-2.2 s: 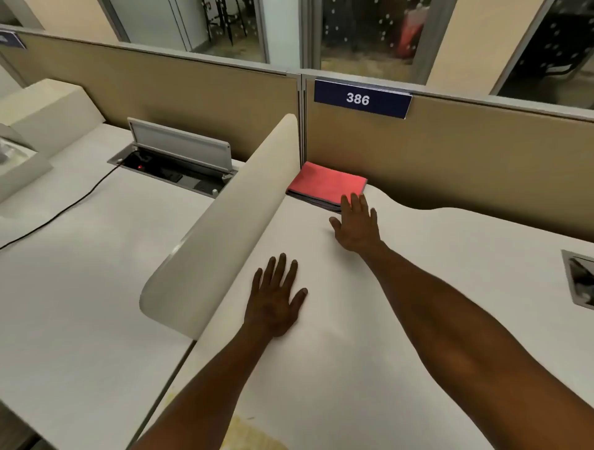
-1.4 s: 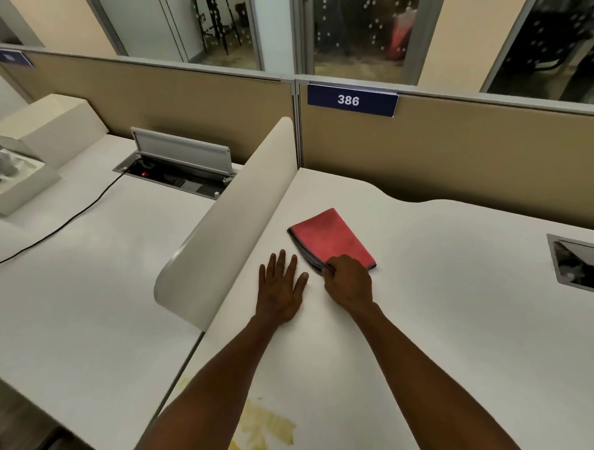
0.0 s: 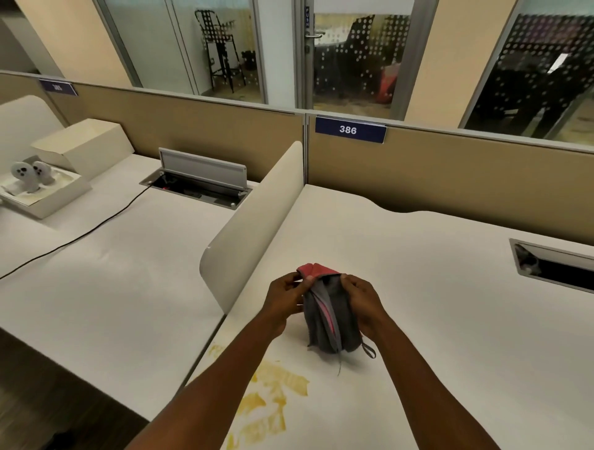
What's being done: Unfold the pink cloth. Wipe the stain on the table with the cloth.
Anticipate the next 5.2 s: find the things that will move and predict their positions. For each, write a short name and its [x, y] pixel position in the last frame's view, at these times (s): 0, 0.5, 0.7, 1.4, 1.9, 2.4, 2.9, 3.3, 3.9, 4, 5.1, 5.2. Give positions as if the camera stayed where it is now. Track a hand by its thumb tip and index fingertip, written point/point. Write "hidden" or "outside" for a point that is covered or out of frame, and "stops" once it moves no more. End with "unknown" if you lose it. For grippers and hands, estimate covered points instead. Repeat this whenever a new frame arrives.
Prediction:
pink cloth with grey trim: [329, 309] [313, 300] [313, 286] [283, 328] [290, 354] [287, 373] [281, 371] [271, 398] [268, 379] [258, 369] [191, 408] [196, 411]
left hand: [312, 277]/[311, 274] [293, 274]/[300, 273] [269, 261]/[275, 259] [235, 310]/[245, 310] [198, 343]/[201, 332] [139, 396]/[145, 386] [153, 385]/[155, 368] [167, 376]/[161, 354] [172, 370]/[173, 339] stops
right hand: [339, 273]/[332, 280] [343, 277]/[336, 274] [363, 271]/[357, 268] [323, 357]/[324, 366] [281, 356]/[281, 330] [259, 376]/[266, 343] [251, 366]/[267, 336] [250, 393]/[264, 356] [241, 370]/[261, 336] [227, 362]/[250, 331] [181, 403]/[186, 368] [193, 398]/[193, 369]

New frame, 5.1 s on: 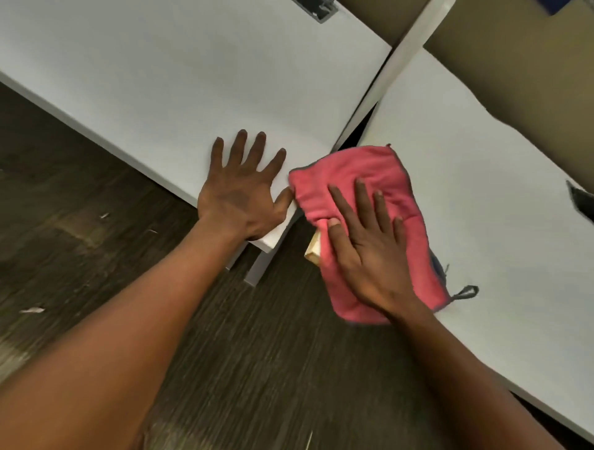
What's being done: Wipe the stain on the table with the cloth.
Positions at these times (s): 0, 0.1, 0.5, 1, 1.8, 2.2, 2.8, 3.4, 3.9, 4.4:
pink cloth with grey trim: [369, 232] [379, 237] [363, 227] [363, 219] [354, 240] [355, 251] [368, 223] [352, 260] [359, 258] [377, 260]
right hand: [341, 225]/[342, 185] [358, 223]/[356, 187] [337, 227]/[324, 198] [332, 196]/[319, 195] [329, 212]/[315, 211] [333, 237]/[313, 221] [338, 200]/[323, 193] [318, 241]/[304, 240] [343, 240]/[322, 216] [339, 280]/[336, 228]

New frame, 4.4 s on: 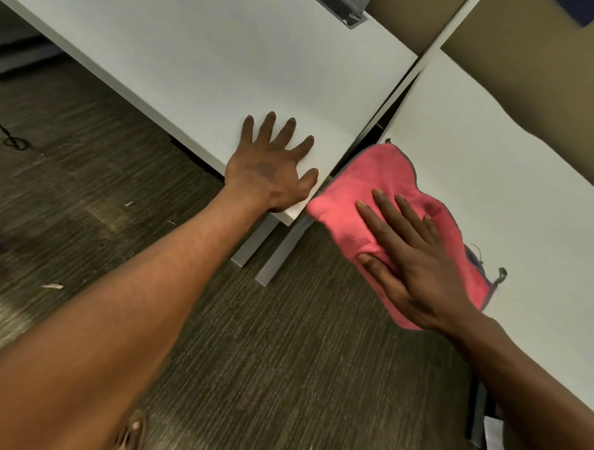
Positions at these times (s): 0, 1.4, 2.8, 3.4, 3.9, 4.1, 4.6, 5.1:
pink cloth with grey trim: [401, 232] [369, 228] [413, 201] [398, 215] [418, 221] [402, 195] [405, 232] [484, 300]
right hand: [361, 251]/[360, 200] [315, 220]/[312, 208] [390, 182]/[388, 151] [361, 190]/[340, 187] [392, 221]/[377, 180] [368, 172]/[354, 155] [363, 235]/[368, 188] [447, 310]/[447, 263]

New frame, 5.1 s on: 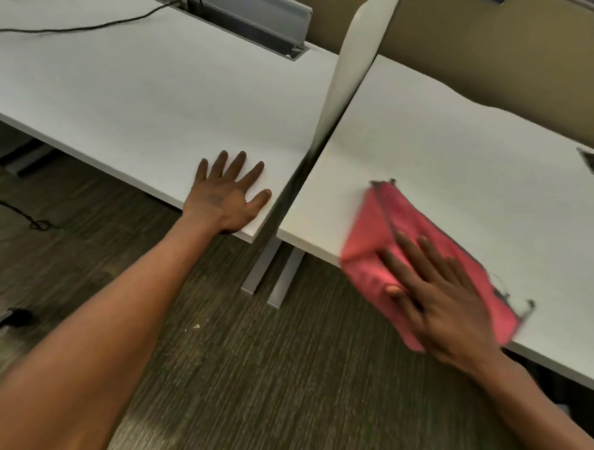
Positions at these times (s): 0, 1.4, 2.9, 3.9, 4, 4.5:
pink cloth with grey trim: [422, 269] [448, 262] [392, 165] [508, 209] [454, 216] [439, 188]
left hand: [267, 190]/[260, 160] [364, 186]/[347, 159] [350, 167]/[312, 139] [355, 180]/[320, 152] [356, 181]/[321, 153] [363, 181]/[326, 151]
right hand: [392, 285]/[386, 244] [416, 258]/[416, 220] [385, 160]/[386, 139] [467, 197]/[472, 179] [426, 203]/[429, 179] [407, 171]/[415, 153]

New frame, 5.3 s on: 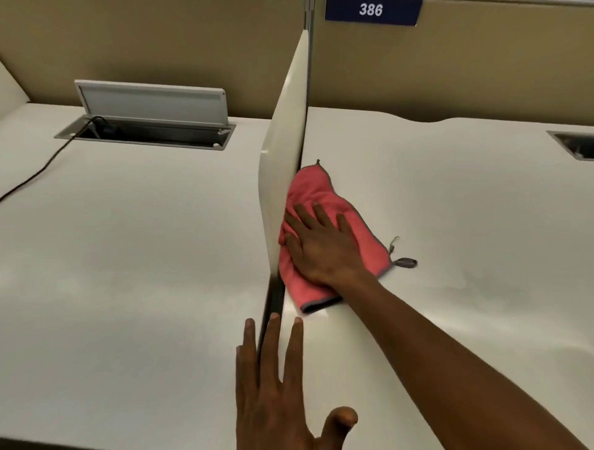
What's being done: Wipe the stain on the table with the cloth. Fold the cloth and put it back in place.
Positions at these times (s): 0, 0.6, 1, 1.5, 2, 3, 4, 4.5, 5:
pink cloth with grey trim: [327, 238] [334, 228] [517, 323] [509, 378] outside outside [584, 414] outside [555, 377]
left hand: [347, 388]/[298, 321] [350, 370]/[310, 306] [421, 365]/[369, 294] outside/[501, 330] outside/[523, 295] [552, 414]/[483, 366] [509, 393]/[484, 332] outside/[536, 359] [555, 379]/[518, 319]
right hand: [291, 238]/[287, 215] [309, 221]/[307, 196] [500, 303]/[491, 265] [480, 391]/[456, 337] [557, 357]/[545, 309] outside outside outside/[591, 344] [543, 371]/[536, 319]

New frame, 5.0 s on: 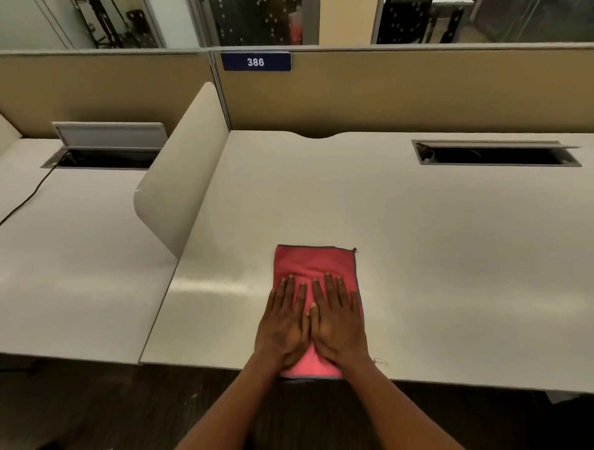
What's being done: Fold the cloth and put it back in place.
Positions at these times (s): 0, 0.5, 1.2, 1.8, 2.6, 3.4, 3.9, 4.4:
pink cloth with grey trim: [316, 310] [315, 279] [310, 280] [310, 281] [300, 217] [259, 152] [255, 143] [250, 136]
left hand: [308, 309]/[300, 278] [284, 283]/[274, 268] [272, 270]/[273, 262] [276, 268]/[277, 252] [255, 220]/[265, 206] [222, 132]/[227, 128] [248, 150]/[243, 143] [242, 146]/[238, 135]
right hand: [314, 308]/[320, 279] [345, 274]/[360, 262] [334, 260]/[342, 242] [333, 271]/[330, 255] [329, 216]/[322, 204] [269, 127]/[270, 125] [259, 146]/[266, 143] [248, 145]/[256, 140]

